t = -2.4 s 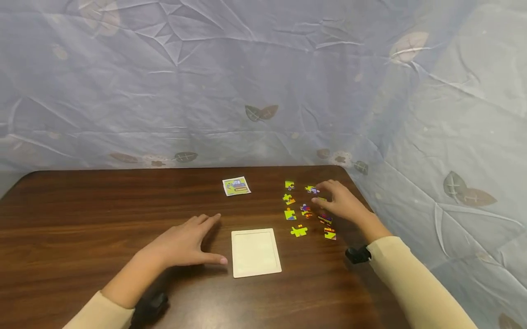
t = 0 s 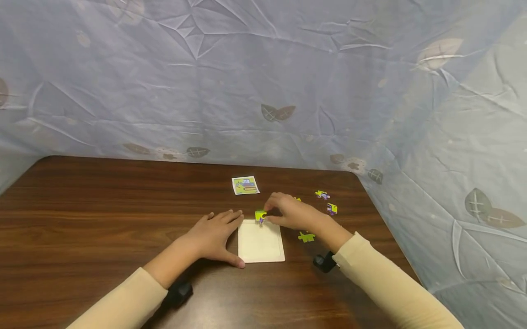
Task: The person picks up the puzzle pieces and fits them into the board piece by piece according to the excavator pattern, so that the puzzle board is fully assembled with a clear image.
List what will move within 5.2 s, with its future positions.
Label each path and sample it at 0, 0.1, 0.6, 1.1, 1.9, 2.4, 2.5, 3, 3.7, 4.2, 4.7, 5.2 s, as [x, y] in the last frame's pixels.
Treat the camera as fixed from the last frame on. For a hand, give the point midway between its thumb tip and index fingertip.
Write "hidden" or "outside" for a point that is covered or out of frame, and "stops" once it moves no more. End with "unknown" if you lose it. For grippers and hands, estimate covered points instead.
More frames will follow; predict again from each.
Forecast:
green corner puzzle piece: [260, 217] [257, 220] [249, 225] stops
green and light blue edge puzzle piece: [323, 195] [323, 195] [323, 195] [323, 195] [323, 195] [323, 195] [324, 196] [323, 195] [324, 195] [298, 200] [268, 222] [261, 225]
right hand: [265, 215] [261, 218] [253, 225] [252, 227] [257, 228] [313, 197] [319, 196] [325, 196] [325, 197] [300, 201] [272, 222] [265, 227]

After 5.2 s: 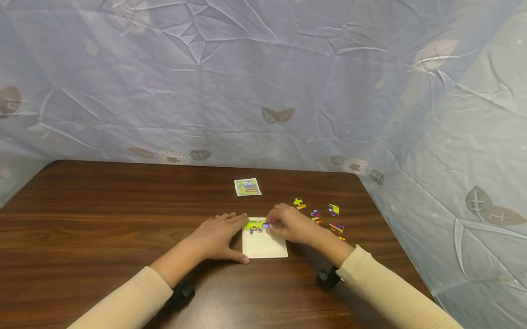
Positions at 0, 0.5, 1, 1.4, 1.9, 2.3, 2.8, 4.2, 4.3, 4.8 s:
right hand: [267, 227] [266, 229] [266, 229] [265, 228] [264, 228] [264, 228] [269, 225] [336, 210] stops

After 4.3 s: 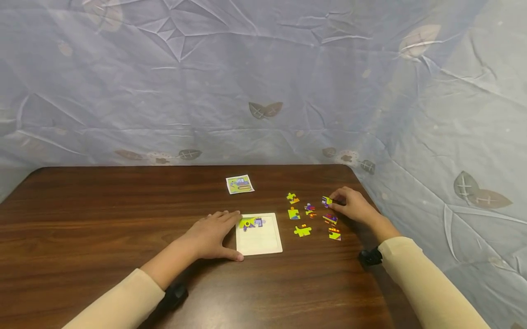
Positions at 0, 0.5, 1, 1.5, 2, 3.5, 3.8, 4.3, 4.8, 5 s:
green and purple corner puzzle piece: [327, 201] [326, 200] [298, 204] [274, 217] [268, 221] stops
right hand: [329, 202] [328, 201] [301, 205] [276, 218] [271, 222] [277, 208] [296, 199] stops

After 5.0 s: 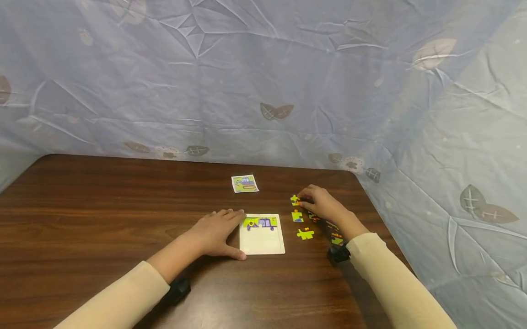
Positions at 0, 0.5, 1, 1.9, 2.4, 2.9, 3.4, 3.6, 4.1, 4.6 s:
green and orange edge puzzle piece: [296, 200] [295, 199] [274, 215] [254, 232] [253, 231] [250, 232] stops
right hand: [297, 201] [297, 201] [277, 217] [258, 238] [256, 239] [253, 238] [252, 232] [251, 234] stops

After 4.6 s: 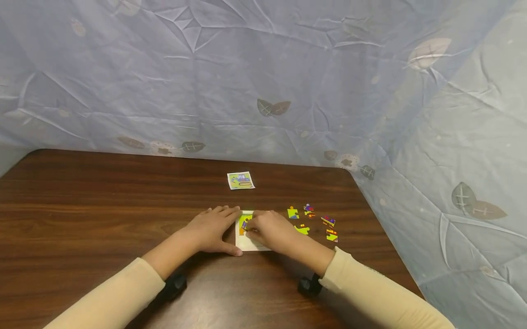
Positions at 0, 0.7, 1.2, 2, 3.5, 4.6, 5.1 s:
purple and red center puzzle piece: [309, 210] [309, 210] [309, 210] [309, 210] [308, 210] [261, 231] [259, 229]
right hand: [245, 232] [246, 232] [247, 232] [310, 208] [310, 211] [264, 230] [262, 231]

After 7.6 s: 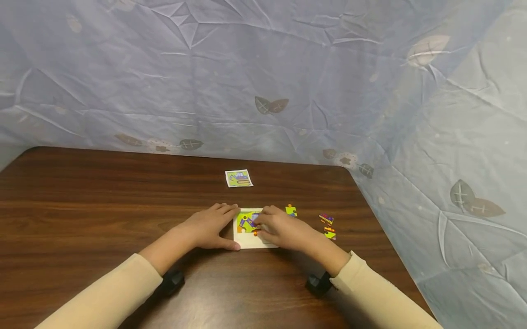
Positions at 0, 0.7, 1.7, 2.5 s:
right hand: [256, 229] [317, 219] [329, 220] [330, 221]

